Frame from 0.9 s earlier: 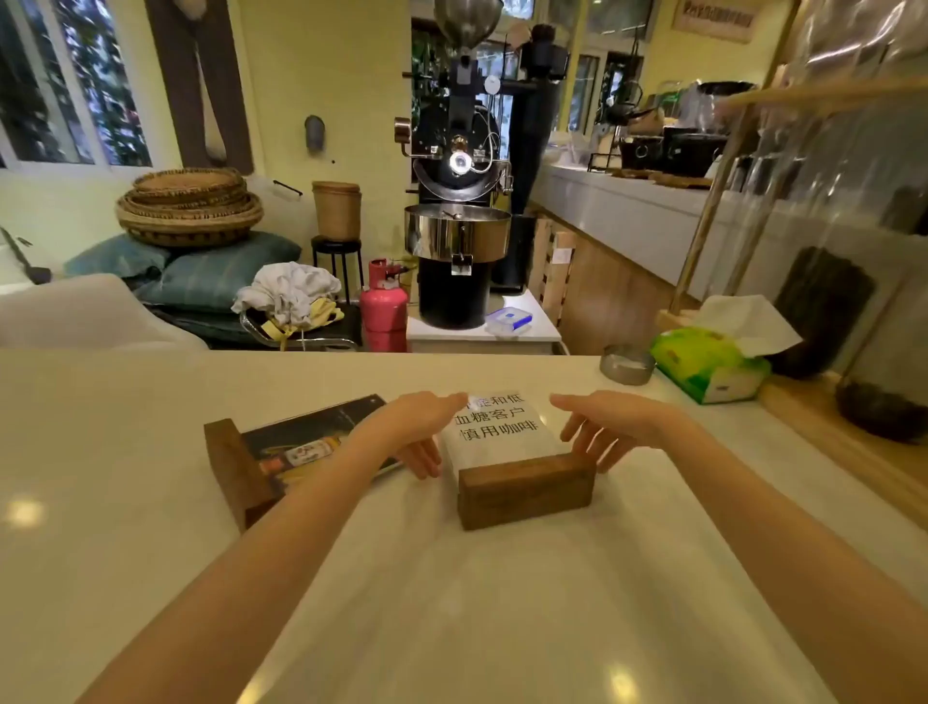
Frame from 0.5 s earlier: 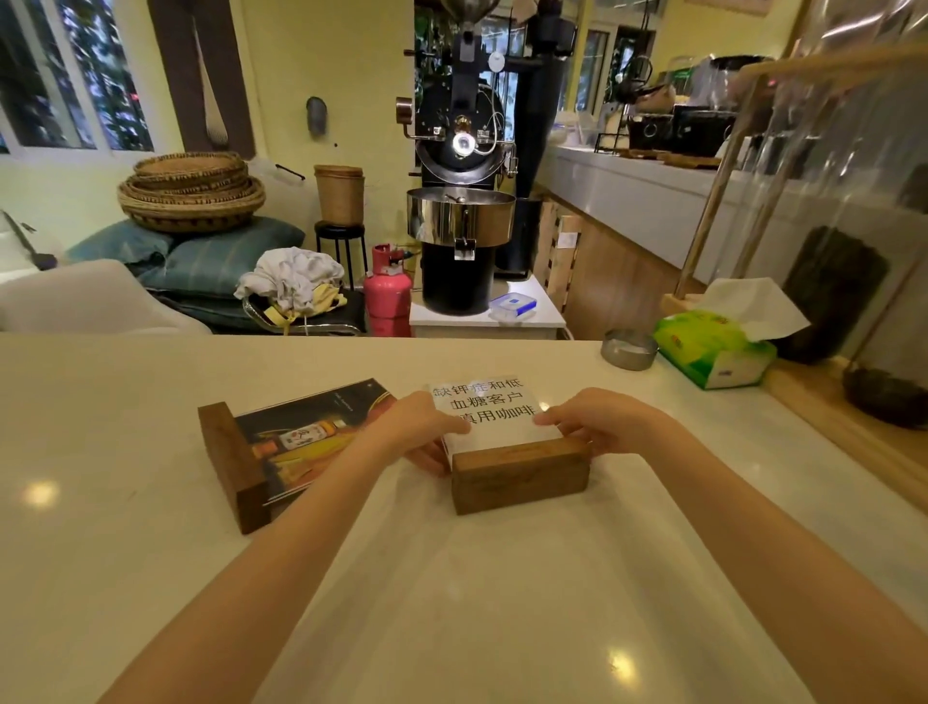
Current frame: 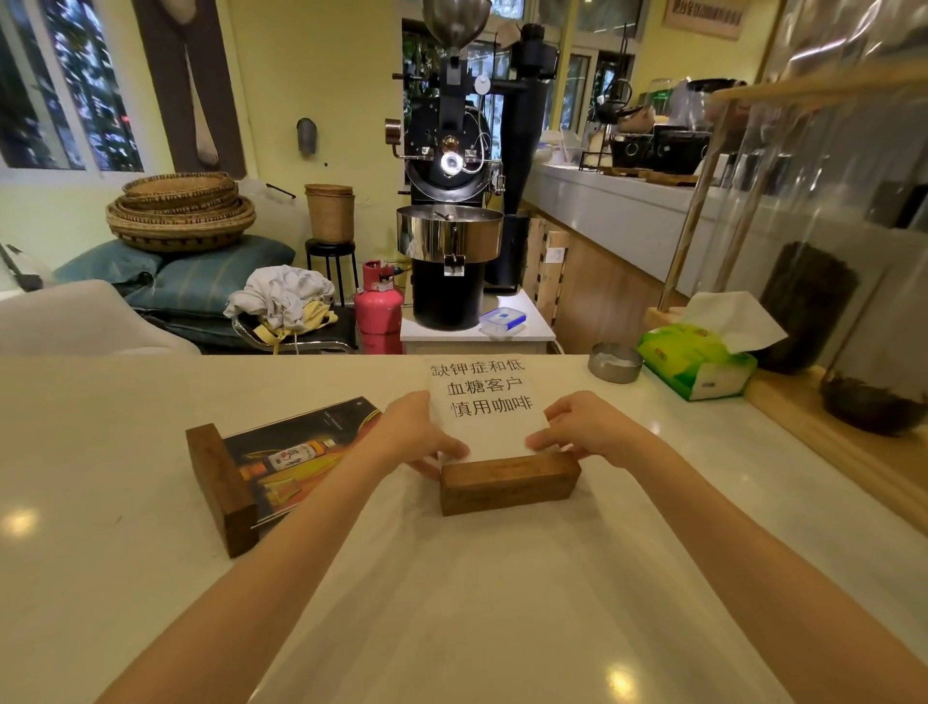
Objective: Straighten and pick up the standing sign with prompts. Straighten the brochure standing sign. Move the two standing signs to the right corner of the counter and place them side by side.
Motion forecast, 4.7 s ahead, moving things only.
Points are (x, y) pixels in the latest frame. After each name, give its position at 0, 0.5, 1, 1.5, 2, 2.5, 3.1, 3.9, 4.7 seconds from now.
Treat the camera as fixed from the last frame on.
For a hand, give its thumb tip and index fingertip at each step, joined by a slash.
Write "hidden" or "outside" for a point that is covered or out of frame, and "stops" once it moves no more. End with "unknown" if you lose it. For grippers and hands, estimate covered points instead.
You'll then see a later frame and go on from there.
white text sign with wooden base: (493, 430) (507, 389) (518, 407) (521, 412) (521, 412) (521, 412) (521, 412) (521, 412) (528, 407)
bottle brochure sign with wooden base: (283, 467) (283, 467) (283, 467) (283, 467) (287, 466) (297, 457) (325, 402) (350, 395) (354, 398)
left hand: (470, 456)/(455, 411) (473, 426)/(438, 331) (471, 445)/(430, 360) (469, 447)/(432, 367) (320, 417)/(324, 411) (288, 430)/(283, 415) (302, 388)/(303, 365) (348, 422)/(329, 368) (381, 462)/(322, 359)
right hand: (524, 441)/(537, 423) (531, 425)/(556, 396) (540, 446)/(565, 413) (562, 433)/(610, 416) (365, 448)/(367, 464) (288, 486)/(310, 477) (320, 442)/(349, 426) (368, 455)/(384, 419) (530, 452)/(548, 410)

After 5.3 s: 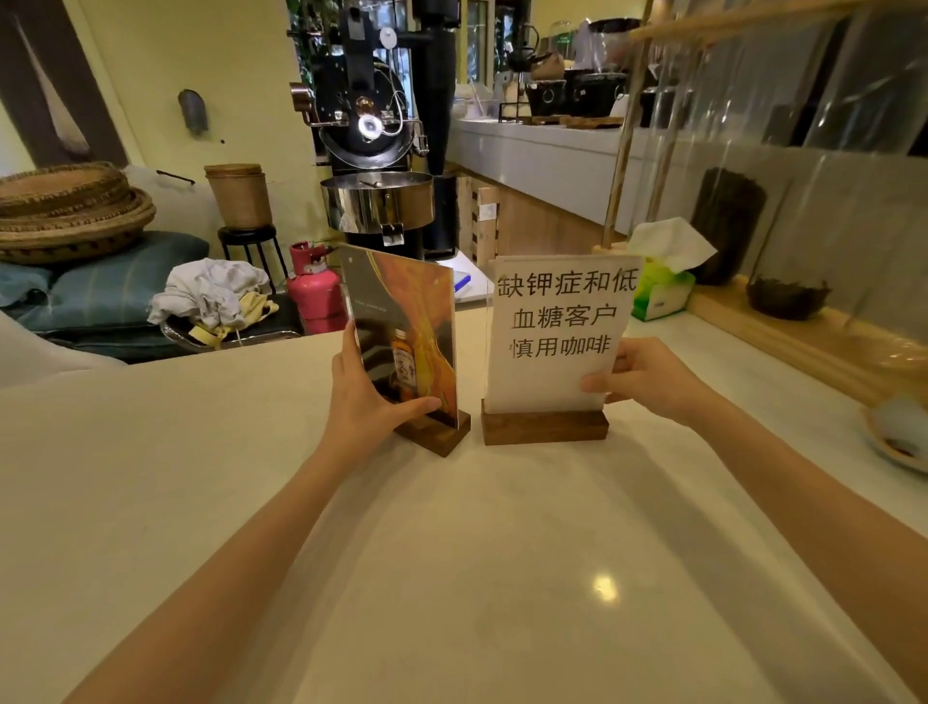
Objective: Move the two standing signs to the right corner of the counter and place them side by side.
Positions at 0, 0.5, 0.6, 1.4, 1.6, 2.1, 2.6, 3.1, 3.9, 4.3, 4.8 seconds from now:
white text sign with wooden base: (555, 350) (684, 341) (710, 338) (826, 329) (833, 331) (840, 332) stops
bottle brochure sign with wooden base: (406, 345) (561, 315) (592, 310) (717, 281) (728, 280) (748, 274) (753, 271) (772, 262) (763, 263) (767, 262) (771, 262)
left hand: (439, 396)/(358, 316) (582, 367)/(512, 291) (612, 360)/(542, 284) (723, 335)/(668, 259) (730, 334)/(677, 254) (745, 334)/(700, 252) (748, 331)/(713, 264) (735, 318)/(733, 330) (731, 334)/(725, 321) (738, 337)/(733, 332) (762, 351)/(767, 346)
right hand: (583, 386)/(573, 350) (717, 380)/(710, 347) (743, 376)/(737, 345) (855, 360)/(864, 345) (868, 359)/(877, 345) (868, 360)/(881, 343) (881, 337)/(896, 311) (811, 198)/(808, 184) (785, 226)/(791, 223) (792, 205)/(805, 223) (870, 241)/(872, 238)

